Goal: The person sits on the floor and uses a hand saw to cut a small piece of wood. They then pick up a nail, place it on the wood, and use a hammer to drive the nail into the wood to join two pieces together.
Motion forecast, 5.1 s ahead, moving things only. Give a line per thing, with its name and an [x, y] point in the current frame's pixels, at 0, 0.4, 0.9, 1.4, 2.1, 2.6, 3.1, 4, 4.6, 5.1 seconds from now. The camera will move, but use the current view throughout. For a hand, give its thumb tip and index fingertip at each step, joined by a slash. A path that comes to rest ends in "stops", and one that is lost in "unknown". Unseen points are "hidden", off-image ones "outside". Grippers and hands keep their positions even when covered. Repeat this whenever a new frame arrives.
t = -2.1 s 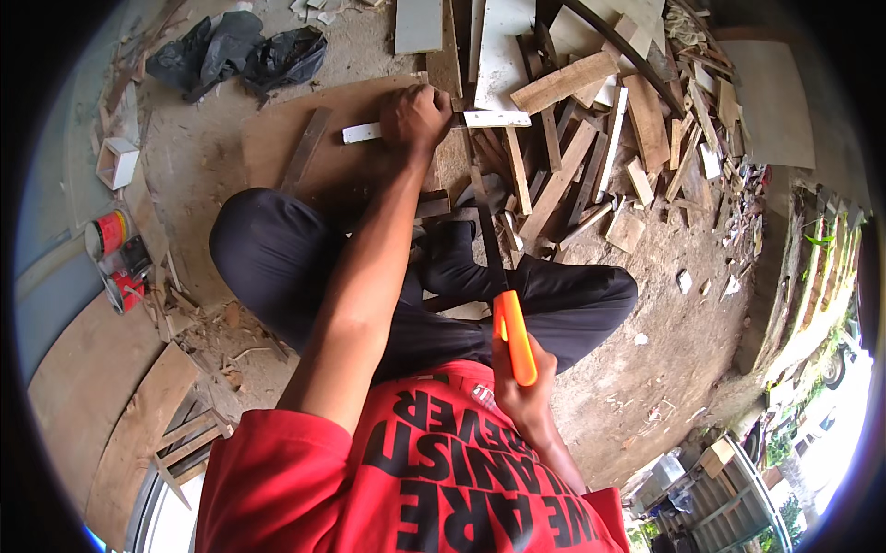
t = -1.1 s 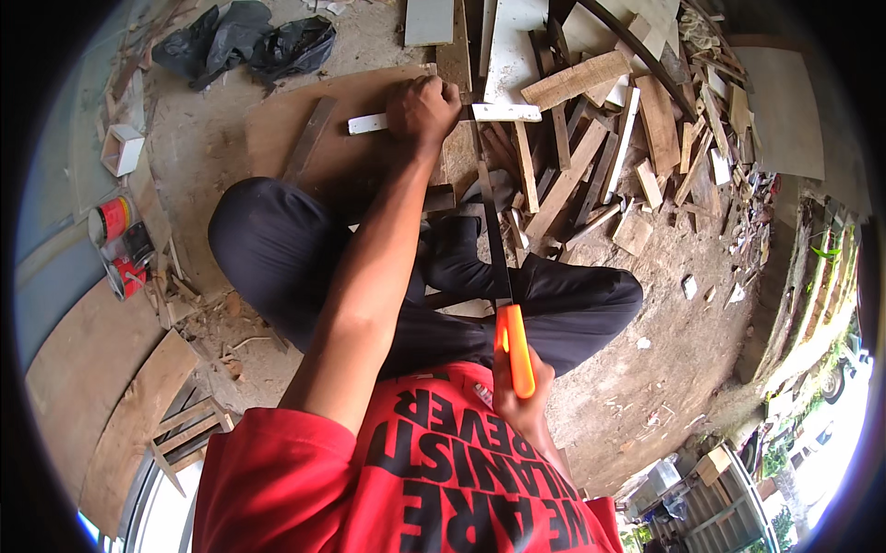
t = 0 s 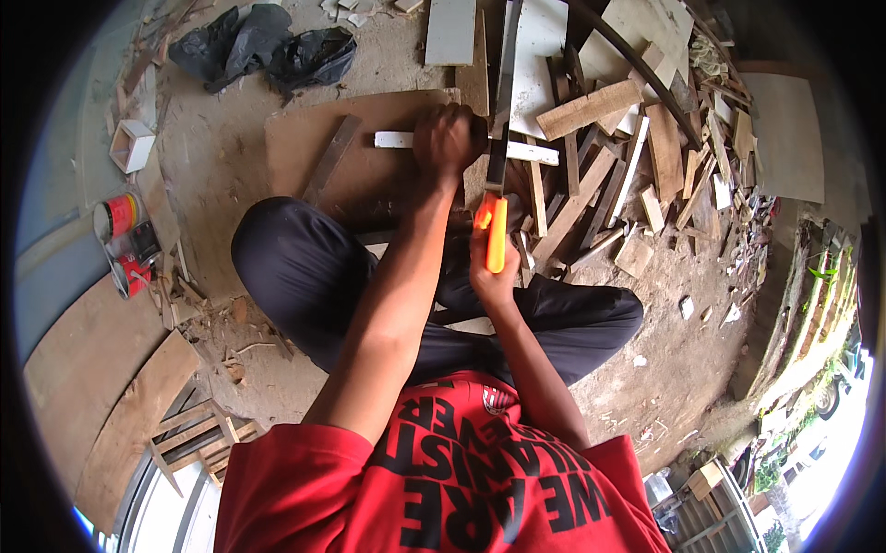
hand saw with orange handle: [496, 173] [589, 189] [573, 284] [519, 249] [494, 247] [498, 255] [498, 252] [505, 268] [500, 235] [502, 228]
white-faced wooden strip: [467, 144] [464, 138] [470, 132] [450, 119] [451, 122] stops
left hand: [474, 119]/[465, 118] [473, 105]/[463, 115] [473, 143]/[469, 124] [453, 123]/[455, 106] [464, 125]/[453, 108] stops
right hand: [478, 235]/[474, 229] [556, 267]/[541, 273] [543, 312]/[537, 317] [499, 305]/[502, 313] [481, 303]/[489, 315] [494, 314]/[499, 327] [493, 315]/[500, 330] [502, 333]/[504, 340] [501, 310]/[500, 324] [502, 303]/[503, 311]

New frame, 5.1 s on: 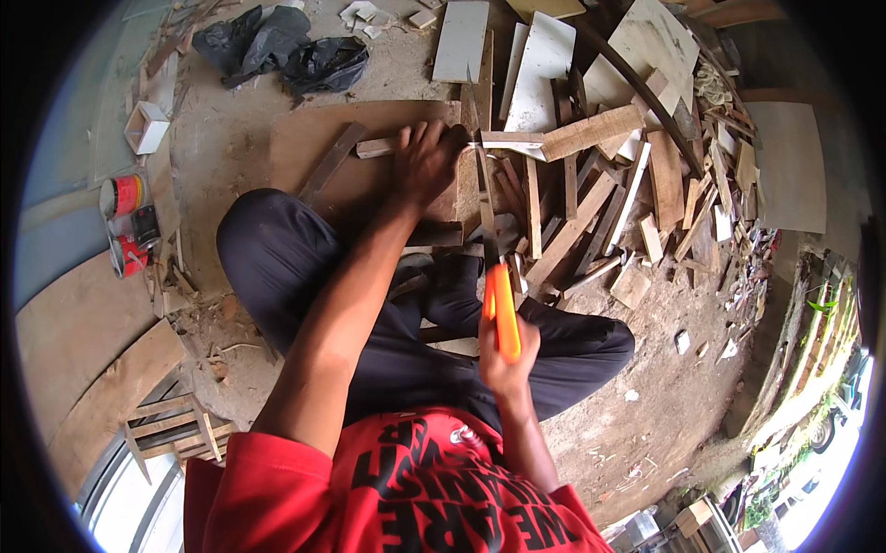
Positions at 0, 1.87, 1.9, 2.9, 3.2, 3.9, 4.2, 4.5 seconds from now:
hand saw with orange handle: [491, 242] [492, 218] [497, 217] [533, 261] [521, 256] [483, 258] [487, 259] [498, 254]
right hand: [486, 319]/[487, 328] [485, 303]/[486, 314] [485, 285]/[486, 296] [506, 304]/[508, 311] [494, 308]/[497, 317] [469, 312]/[475, 324] [475, 311]/[479, 323] [485, 310]/[486, 322]

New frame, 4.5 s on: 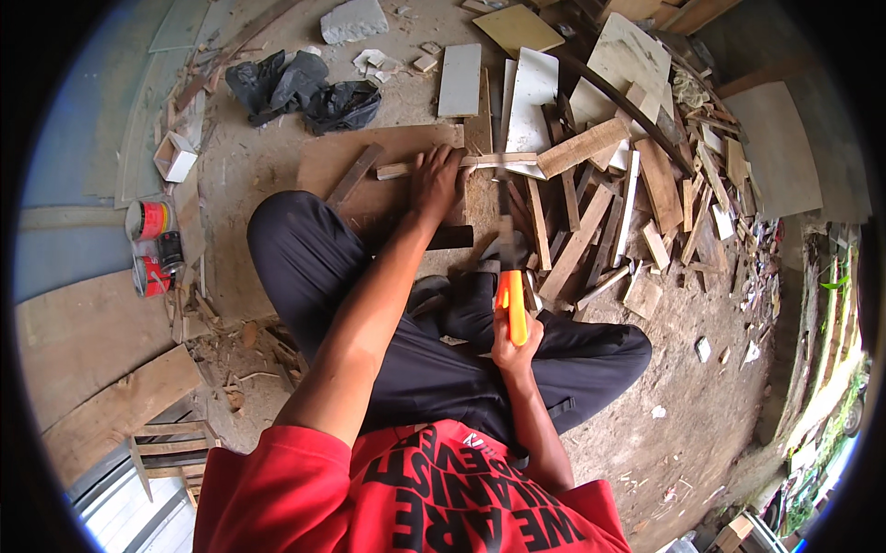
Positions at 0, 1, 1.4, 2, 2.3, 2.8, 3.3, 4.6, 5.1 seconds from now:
hand saw with orange handle: [507, 254] [537, 255] [498, 259] [499, 262] [500, 265] [501, 268] [529, 256] [497, 247] [496, 249]
left hand: [469, 167]/[463, 152] [471, 138]/[465, 134] [469, 165]/[469, 150] [463, 170]/[466, 155] [475, 168]/[470, 159] [474, 166]/[474, 156] [472, 177]/[474, 161] [460, 182]/[469, 169] [453, 184]/[473, 171]
right hand: [499, 309]/[502, 321] [512, 301]/[514, 312] [487, 308]/[494, 322] [491, 320]/[498, 331] [495, 322]/[501, 335] [498, 329]/[504, 343] [516, 330]/[519, 338] [488, 303]/[496, 315] [488, 302]/[495, 315]

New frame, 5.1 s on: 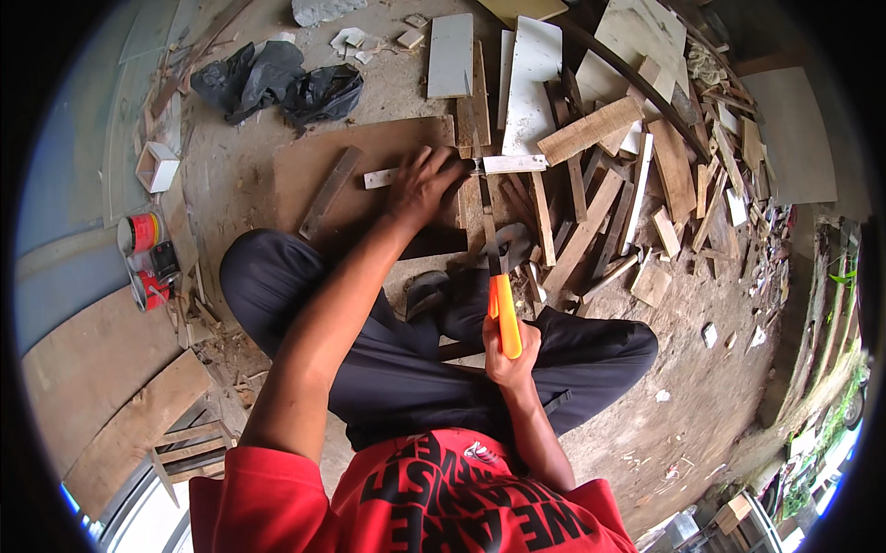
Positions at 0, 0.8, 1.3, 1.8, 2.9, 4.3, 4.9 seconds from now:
hand saw with orange handle: [494, 260] [490, 271] [496, 277] [496, 280] [496, 221] [502, 280] [507, 276]
right hand: [485, 319]/[494, 332] [478, 334]/[487, 345] [486, 347]/[494, 361] [488, 351]/[495, 361] [498, 291]/[501, 304] [498, 352]/[498, 353] [504, 349]/[503, 339]

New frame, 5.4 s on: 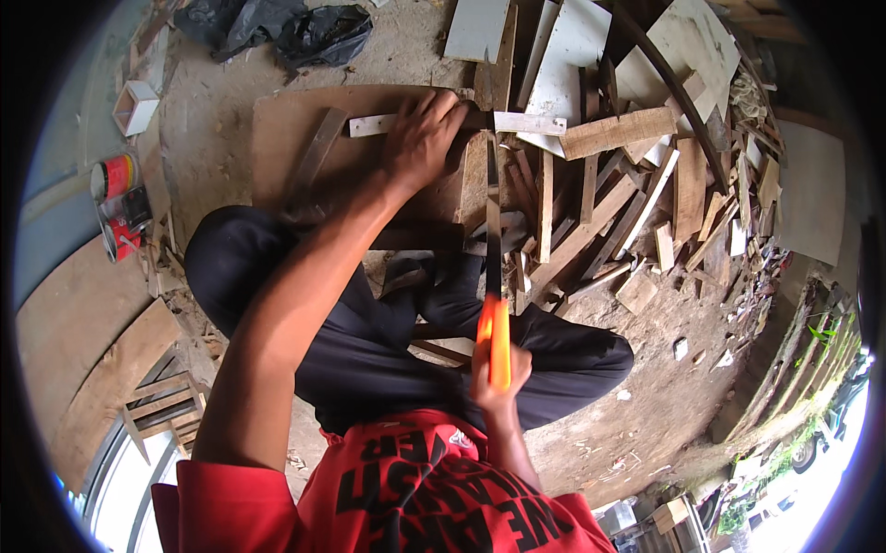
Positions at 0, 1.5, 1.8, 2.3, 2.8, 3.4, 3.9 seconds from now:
hand saw with orange handle: [494, 267] [497, 231] [503, 220] [515, 213] [533, 216] [576, 295] [602, 293]
white-faced wooden strip: [458, 122] [462, 122] [461, 111] [450, 97] [443, 84] [502, 71] [576, 283]
left hand: [448, 132]/[460, 107] [458, 121]/[463, 98] [465, 126]/[461, 103] [463, 109]/[456, 87] [443, 101]/[444, 78] [488, 76]/[489, 55] [549, 300]/[546, 270]
right hand: [481, 350]/[480, 351] [479, 311]/[479, 320] [492, 300]/[494, 314] [510, 301]/[513, 302] [533, 296]/[531, 301] [529, 352]/[534, 356] [556, 345]/[662, 367]

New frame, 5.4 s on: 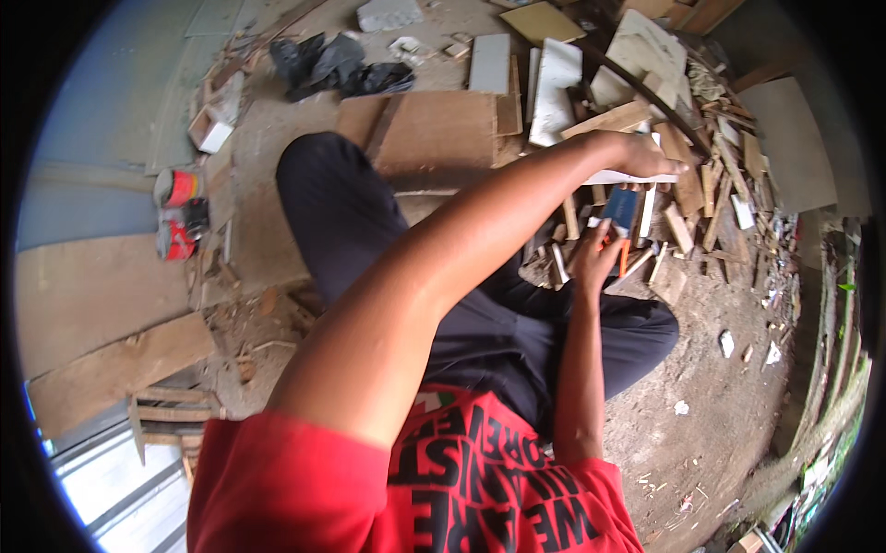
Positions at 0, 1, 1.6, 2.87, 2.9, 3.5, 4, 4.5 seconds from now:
white-faced wooden strip: [630, 177] [546, 166] [538, 143] [476, 187] [476, 187] [511, 193] [568, 217] [548, 198]
short dark brown wooden strip: [382, 129] [382, 129] [440, 112] [463, 183] [462, 183] [497, 191] [560, 220] [541, 201]
left hand: [686, 175]/[657, 186] [424, 150]/[412, 131] [434, 121]/[444, 130] [452, 116]/[467, 129] [451, 117]/[466, 130] [473, 134]/[456, 125] [466, 186]/[460, 163] [475, 182]/[466, 164]
right hand: [601, 220]/[606, 219] [529, 183]/[542, 177] [525, 157]/[526, 156] [465, 172]/[457, 178] [465, 173]/[456, 179] [490, 200]/[490, 204] [554, 224]/[568, 224] [539, 213]/[556, 200]

